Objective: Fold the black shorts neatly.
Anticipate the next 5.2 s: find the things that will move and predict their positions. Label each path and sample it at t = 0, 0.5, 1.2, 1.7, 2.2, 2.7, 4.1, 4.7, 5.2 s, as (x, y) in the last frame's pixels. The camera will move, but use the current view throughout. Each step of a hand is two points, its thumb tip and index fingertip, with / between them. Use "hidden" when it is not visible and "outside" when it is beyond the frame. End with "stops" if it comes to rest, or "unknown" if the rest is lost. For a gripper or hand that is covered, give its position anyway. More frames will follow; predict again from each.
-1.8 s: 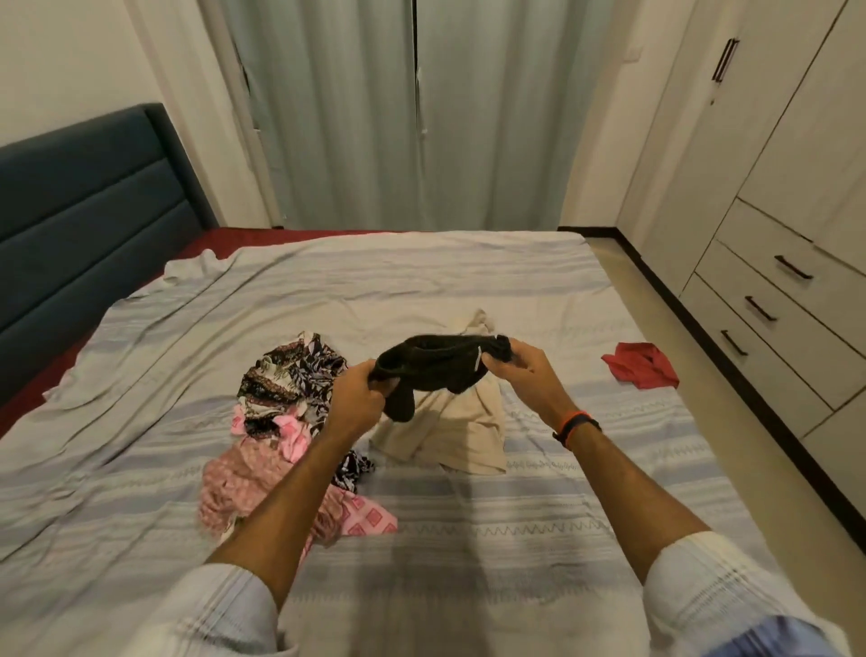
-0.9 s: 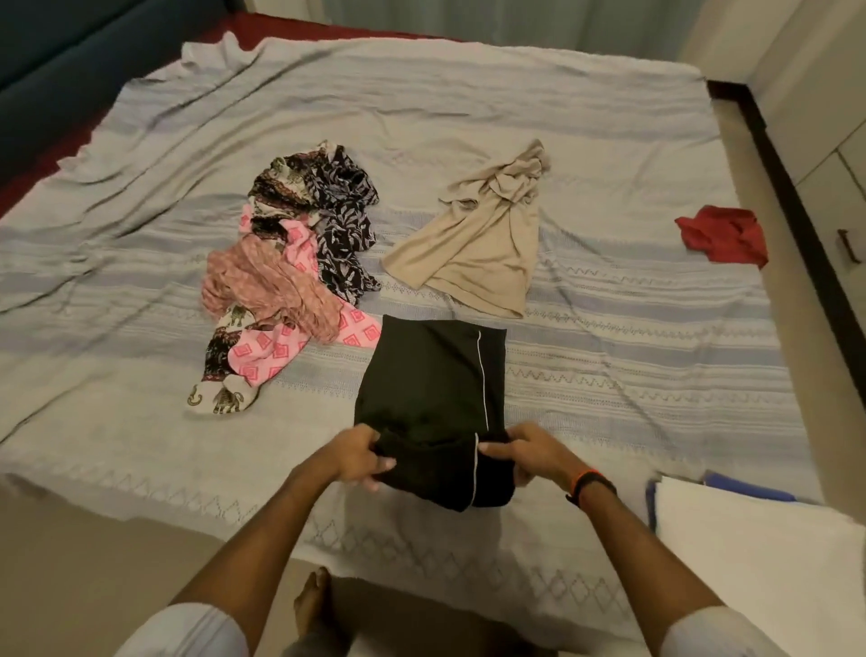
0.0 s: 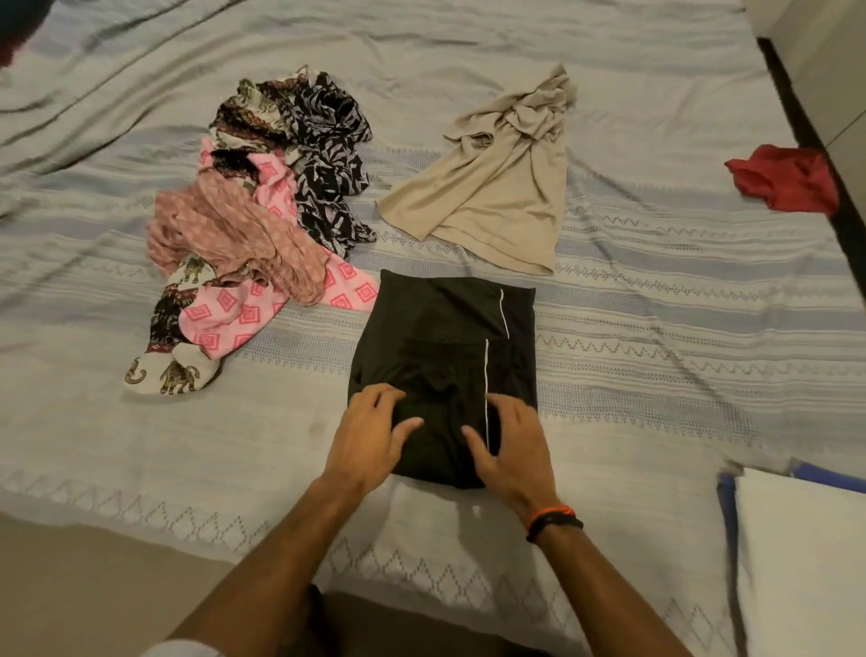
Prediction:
black shorts with white stripe: (442, 379) (447, 389) (449, 369) (449, 375) (455, 387) (562, 446) (772, 347) stops
left hand: (421, 416)/(404, 385) (414, 369)/(410, 369) (416, 328)/(412, 296) (402, 351)/(361, 323) (411, 358)/(410, 330) (537, 423)/(535, 382) (851, 379)/(779, 344) (547, 279)/(511, 266) (275, 260)/(268, 246)
right hand: (464, 431)/(485, 399) (496, 372)/(514, 369) (487, 333)/(497, 318) (494, 353)/(536, 342) (496, 360)/(512, 339) (659, 424)/(663, 391) outside (682, 286)/(684, 270) (403, 223)/(409, 216)

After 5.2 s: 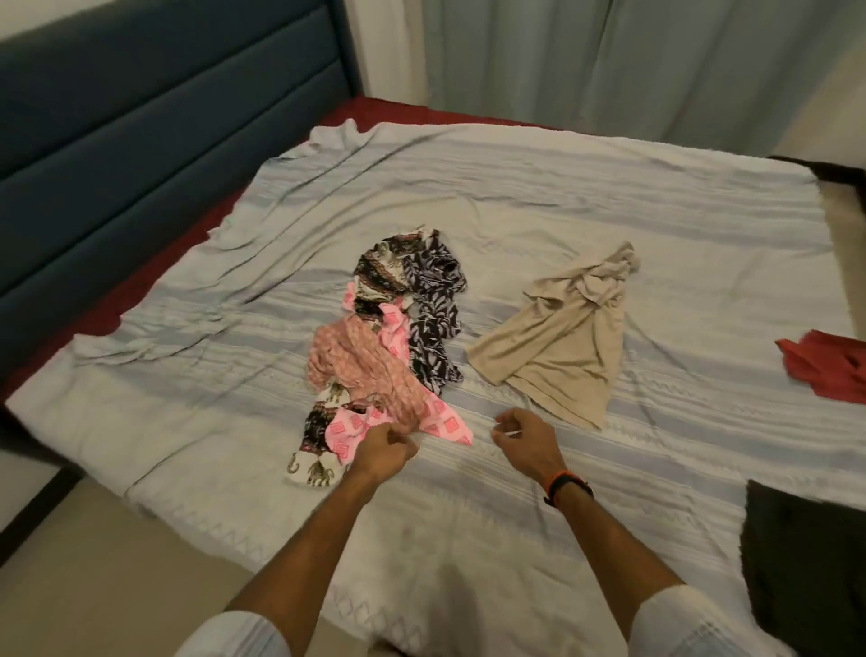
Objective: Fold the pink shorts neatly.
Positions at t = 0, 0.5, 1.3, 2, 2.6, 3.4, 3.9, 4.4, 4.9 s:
pink leaf-print shorts: (363, 367) (363, 367) (350, 353) (395, 378) (454, 378) (574, 320) (626, 311) (561, 376) (549, 380)
left hand: (414, 446)/(411, 435) (350, 421)/(348, 417) (362, 389)/(350, 375) (376, 330)/(372, 322) (385, 250)/(396, 248) outside outside (520, 96)/(475, 115) (642, 210)/(680, 197)
right hand: (494, 434)/(497, 424) (404, 411)/(406, 408) (373, 372)/(376, 373) (403, 313)/(401, 318) (526, 283)/(581, 287) outside outside outside (654, 175)/(648, 194)

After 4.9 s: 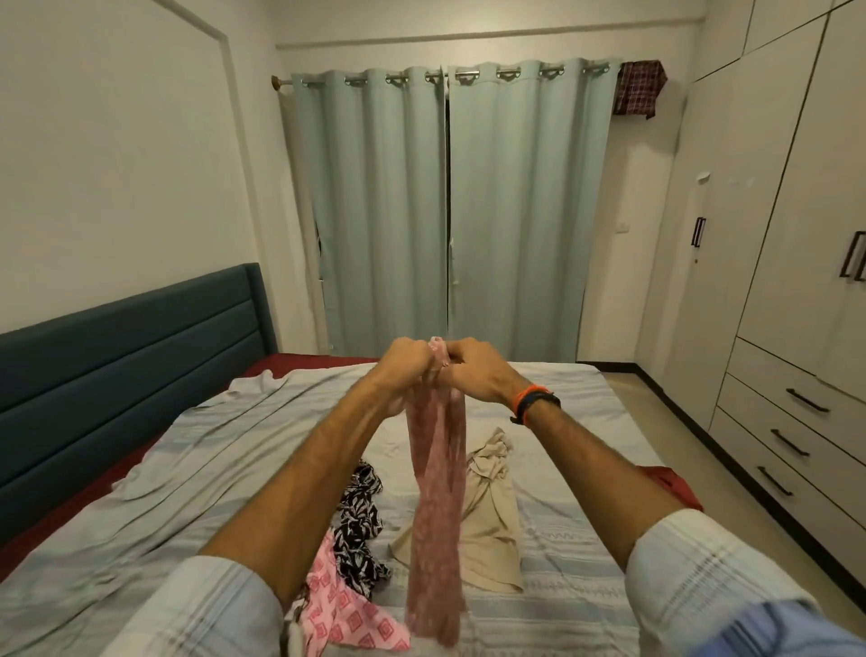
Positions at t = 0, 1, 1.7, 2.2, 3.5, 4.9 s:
pink leaf-print shorts: (437, 494) (446, 506) (470, 516) (450, 487) outside outside
left hand: (431, 380)/(446, 376) (438, 385)/(428, 386) (439, 431)/(418, 437) (419, 391)/(417, 392) outside outside
right hand: (432, 369)/(439, 377) (495, 356)/(487, 355) (514, 403)/(529, 408) (488, 379)/(487, 384) outside outside

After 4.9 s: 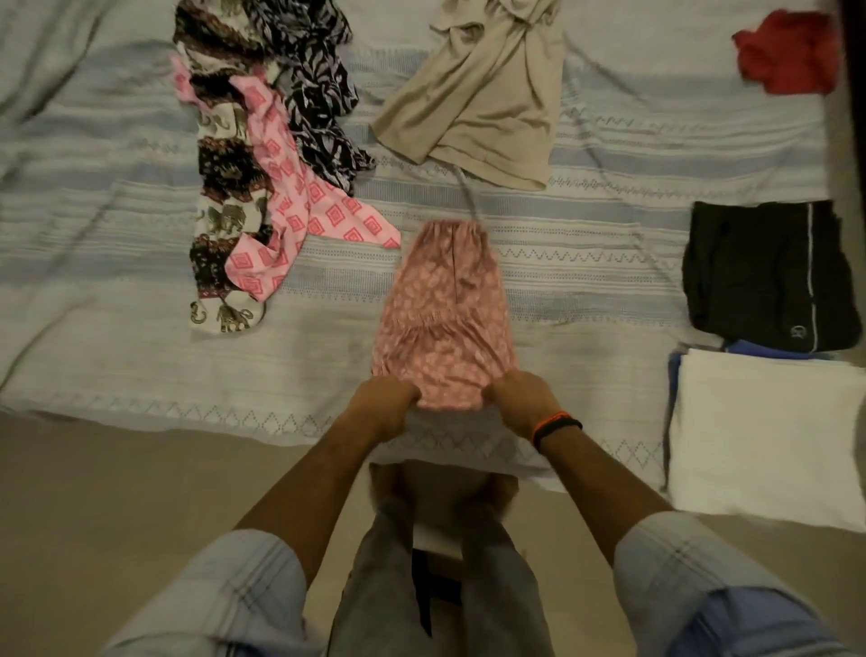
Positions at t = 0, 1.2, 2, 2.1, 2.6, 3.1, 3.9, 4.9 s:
pink leaf-print shorts: (445, 322) (442, 315) (452, 338) (461, 343) (542, 346) (608, 317) (623, 283) (625, 268)
left hand: (397, 411)/(417, 395) (412, 345)/(397, 333) (431, 340)/(416, 331) (442, 347)/(426, 335) (549, 354)/(520, 339) (628, 307)/(597, 293) (638, 295)/(599, 287) (748, 141)/(718, 125)
right hand: (500, 392)/(489, 393) (494, 343)/(506, 331) (481, 339)/(484, 335) (493, 347)/(497, 341) (609, 354)/(612, 351) (685, 316)/(683, 310) (718, 310)/(717, 307) (813, 159)/(817, 152)

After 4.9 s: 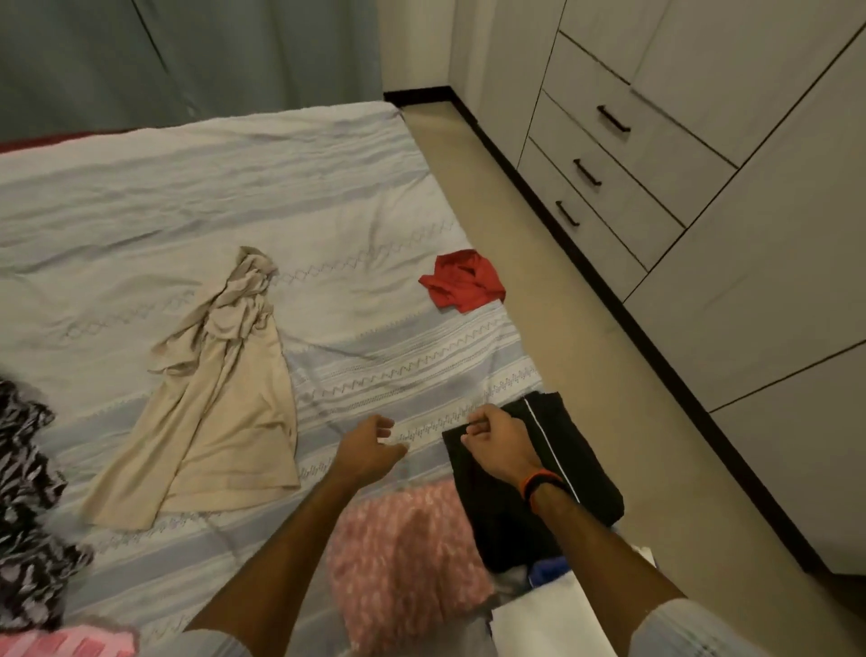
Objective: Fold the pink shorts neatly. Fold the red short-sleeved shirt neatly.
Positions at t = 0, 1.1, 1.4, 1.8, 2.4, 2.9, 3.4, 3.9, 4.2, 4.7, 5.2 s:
red short-sleeved shirt: (464, 280) (463, 275) (465, 290) (461, 309) (346, 391) outside outside outside outside hidden outside
left hand: (408, 444)/(389, 425) (427, 361)/(410, 325) (425, 353)/(408, 331) (404, 320)/(428, 340) (297, 341)/(309, 347) outside unknown
right hand: (466, 439)/(469, 425) (466, 296)/(462, 288) (469, 311)/(465, 312) (441, 342)/(441, 345) (337, 358)/(387, 343) (39, 559)/(101, 547) outside outside outside unknown

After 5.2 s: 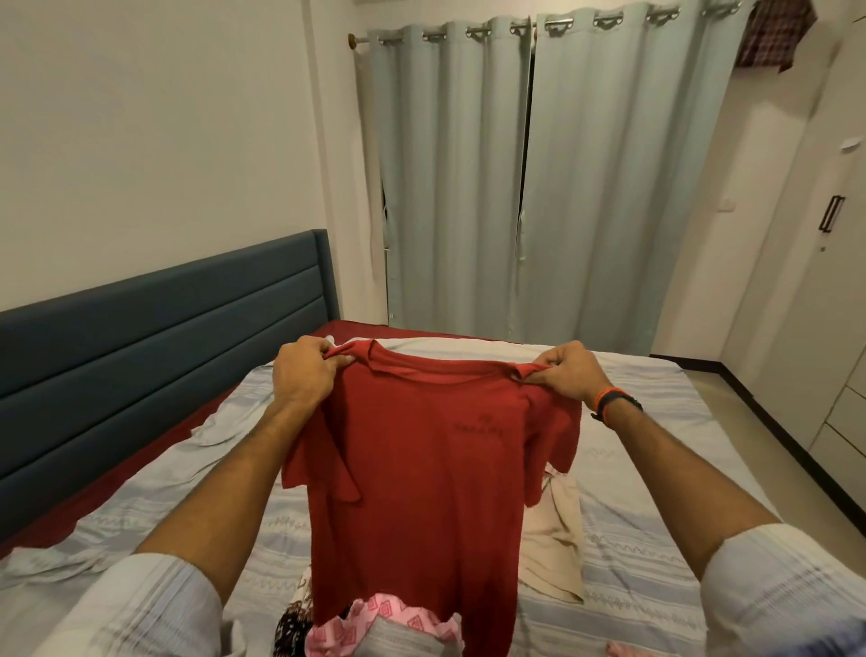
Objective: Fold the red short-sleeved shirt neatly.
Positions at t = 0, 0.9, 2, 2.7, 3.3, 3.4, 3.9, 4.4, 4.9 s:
red short-sleeved shirt: (422, 481) (430, 507) (441, 503) (441, 507) (426, 524) (428, 527) (431, 511) (386, 495) (379, 492)
left hand: (355, 351)/(340, 361) (356, 382)/(358, 389) (424, 386)/(425, 388) (415, 391)/(408, 374) (428, 385)/(422, 392) (436, 388)/(426, 394) (419, 379)/(419, 375) (406, 368)/(408, 363) (369, 343)/(368, 339)
right hand: (517, 376)/(535, 382) (517, 380)/(518, 387) (426, 379)/(431, 397) (432, 381)/(431, 398) (442, 408)/(433, 397) (443, 397)/(434, 396) (446, 420)/(446, 405) (415, 460)/(416, 450) (425, 486)/(425, 473)

